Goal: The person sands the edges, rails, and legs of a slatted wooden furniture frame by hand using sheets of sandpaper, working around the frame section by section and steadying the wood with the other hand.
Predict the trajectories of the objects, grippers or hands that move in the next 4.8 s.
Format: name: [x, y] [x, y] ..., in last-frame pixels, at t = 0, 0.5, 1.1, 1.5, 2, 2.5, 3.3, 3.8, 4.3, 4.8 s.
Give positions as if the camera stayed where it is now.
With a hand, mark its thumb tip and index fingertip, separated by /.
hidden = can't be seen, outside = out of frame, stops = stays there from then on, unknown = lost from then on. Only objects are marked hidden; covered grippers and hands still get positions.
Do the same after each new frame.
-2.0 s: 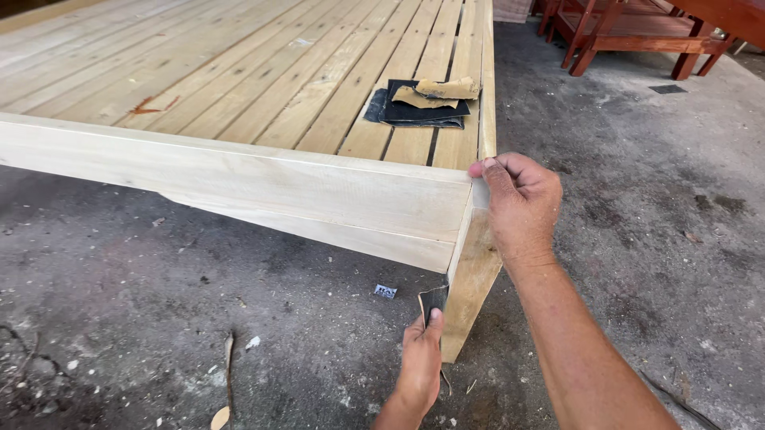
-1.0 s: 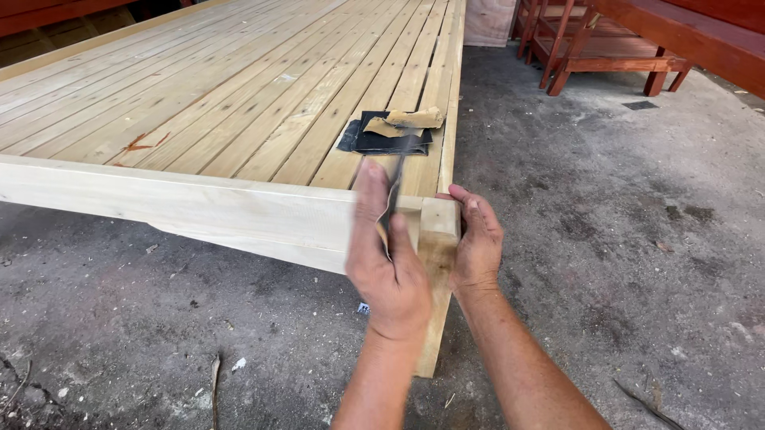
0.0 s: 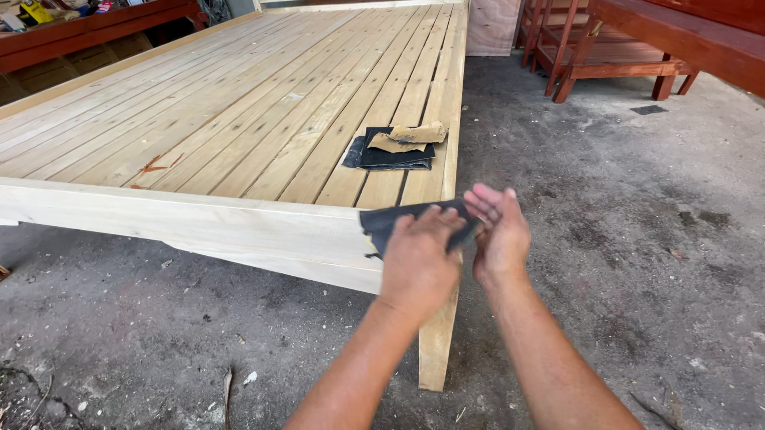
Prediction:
single dark gray sandpaper sheet: [412, 227] [350, 234] [335, 259] [374, 277] [366, 264] [362, 281] [246, 284] [220, 295] stops
left hand: [435, 238]/[443, 216] [380, 256]/[380, 227] [363, 273]/[359, 239] [404, 288]/[390, 257] [385, 266]/[380, 237] [380, 283]/[362, 251] [258, 275]/[273, 280] [217, 287]/[239, 281] [213, 295]/[235, 287] [216, 288]/[247, 286]
right hand: [510, 192]/[474, 189] [423, 213]/[415, 214] [425, 237]/[423, 246] [428, 249]/[429, 274] [445, 269]/[446, 296] [435, 280]/[431, 305] [229, 229]/[220, 240] [245, 235]/[241, 246] [248, 232]/[244, 244] [251, 235]/[249, 247]

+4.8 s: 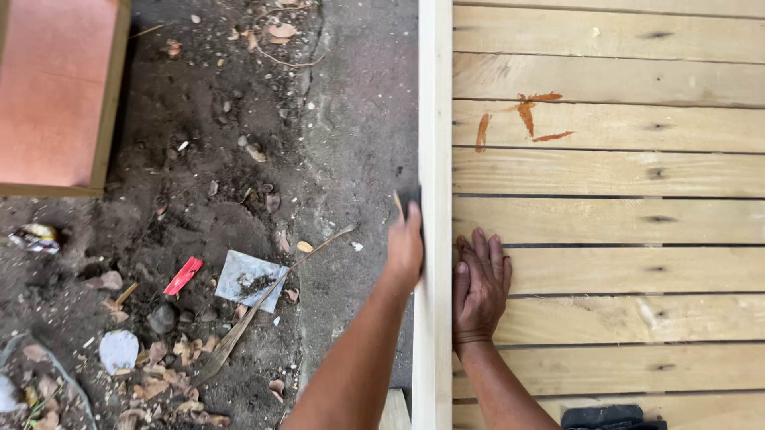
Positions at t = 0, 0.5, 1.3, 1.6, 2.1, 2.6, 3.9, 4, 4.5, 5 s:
single dark gray sandpaper sheet: [409, 209] [410, 247] [413, 382] outside outside outside [365, 393] [357, 386] [373, 386] [373, 407]
left hand: [414, 212]/[431, 225] [413, 253]/[421, 256] [419, 395]/[419, 396] outside outside outside [368, 414]/[370, 390] [362, 393]/[376, 375] [371, 396]/[371, 370] [377, 410]/[362, 388]
right hand: [464, 263]/[460, 242] [460, 239]/[458, 216] [459, 368]/[449, 337] [455, 410]/[445, 377] [438, 424]/[442, 383] [431, 423]/[437, 379] [413, 418]/[402, 395] outside/[397, 417] outside outside

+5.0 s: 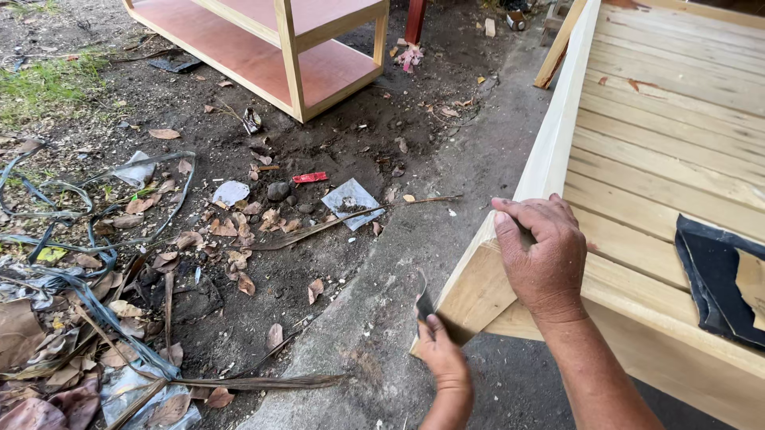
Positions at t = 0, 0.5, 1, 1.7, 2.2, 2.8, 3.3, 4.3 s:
single dark gray sandpaper sheet: [424, 306] [421, 320] [423, 314] [427, 312] [437, 301] [423, 314] [416, 324] [421, 325]
left hand: [432, 300]/[424, 280] [425, 301]/[431, 303] [431, 299]/[437, 311] [432, 297]/[425, 313] [438, 295]/[448, 309] [427, 299]/[432, 314] [424, 304]/[428, 321] [424, 311]/[432, 322]
right hand: [500, 214]/[496, 205] [507, 211]/[503, 207] [514, 216]/[508, 212] [516, 215]/[511, 211] [519, 215]/[512, 211] [515, 213]/[511, 213] [517, 211]/[511, 209] [537, 215]/[528, 213]

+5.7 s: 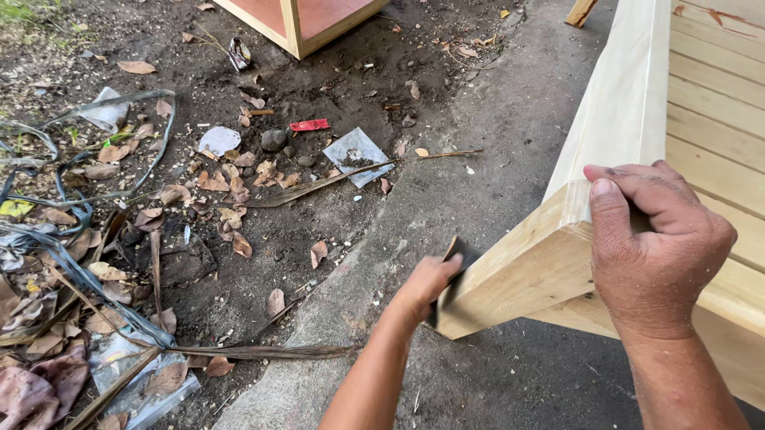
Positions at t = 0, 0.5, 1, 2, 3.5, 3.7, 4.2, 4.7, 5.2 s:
single dark gray sandpaper sheet: [452, 265] [472, 259] [479, 241] [479, 201] [455, 250] [454, 272] [463, 262] [444, 279] [437, 285]
left hand: [466, 255]/[470, 274] [469, 258]/[480, 267] [485, 267]/[488, 247] [477, 219]/[497, 234] [461, 246]/[478, 247] [455, 266]/[467, 258] [469, 278]/[453, 249] [453, 264]/[461, 266] [446, 269]/[454, 267]
right hand: [605, 178]/[597, 173] [594, 178]/[584, 181] [584, 174]/[574, 174] [573, 166]/[553, 138] [575, 161]/[545, 165] [572, 161]/[544, 166] [571, 159]/[544, 164] [583, 156]/[556, 160] [588, 156]/[562, 159]

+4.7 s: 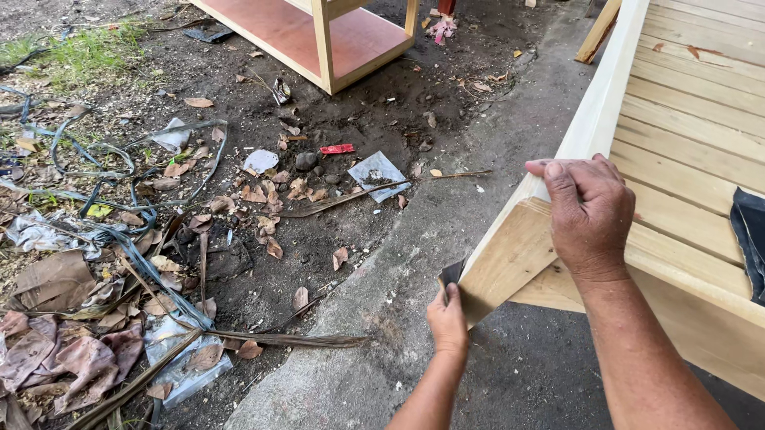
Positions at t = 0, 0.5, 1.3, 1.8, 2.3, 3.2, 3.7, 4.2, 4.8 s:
single dark gray sandpaper sheet: [451, 279] [445, 286] [461, 258] [456, 259] [471, 211] [464, 255] [458, 264] [442, 281] [440, 308]
left hand: [458, 265]/[467, 269] [452, 270]/[461, 271] [462, 253]/[473, 274] [478, 271]/[455, 255] [515, 238]/[486, 211] [486, 256]/[459, 236] [481, 258]/[451, 239] [455, 269]/[429, 254] [435, 289]/[423, 285]
right hand: [553, 160]/[534, 165] [558, 160]/[539, 164] [555, 163]/[539, 167] [523, 179]/[503, 179] [522, 165]/[498, 163] [499, 170]/[492, 175] [500, 169]/[493, 172] stops

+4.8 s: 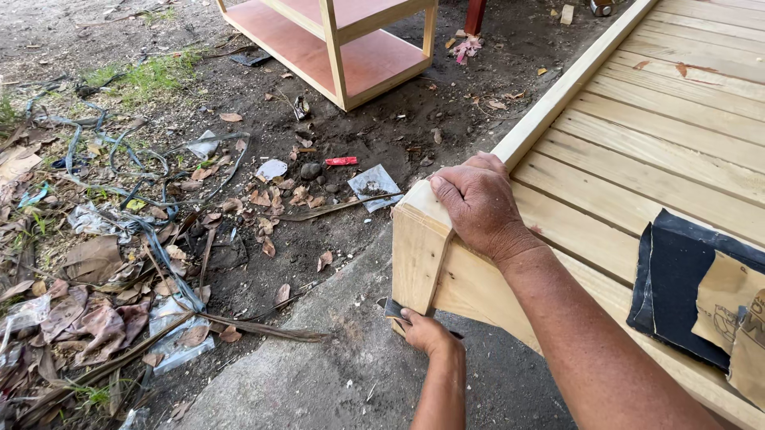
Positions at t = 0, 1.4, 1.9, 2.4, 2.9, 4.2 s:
single dark gray sandpaper sheet: [400, 314] [405, 281] [413, 263] [382, 224] [412, 234] [409, 312]
left hand: [394, 295]/[390, 291] [410, 277]/[402, 265] [428, 257]/[399, 239] [419, 238]/[392, 218] [437, 237]/[409, 209] [406, 303]/[413, 303]

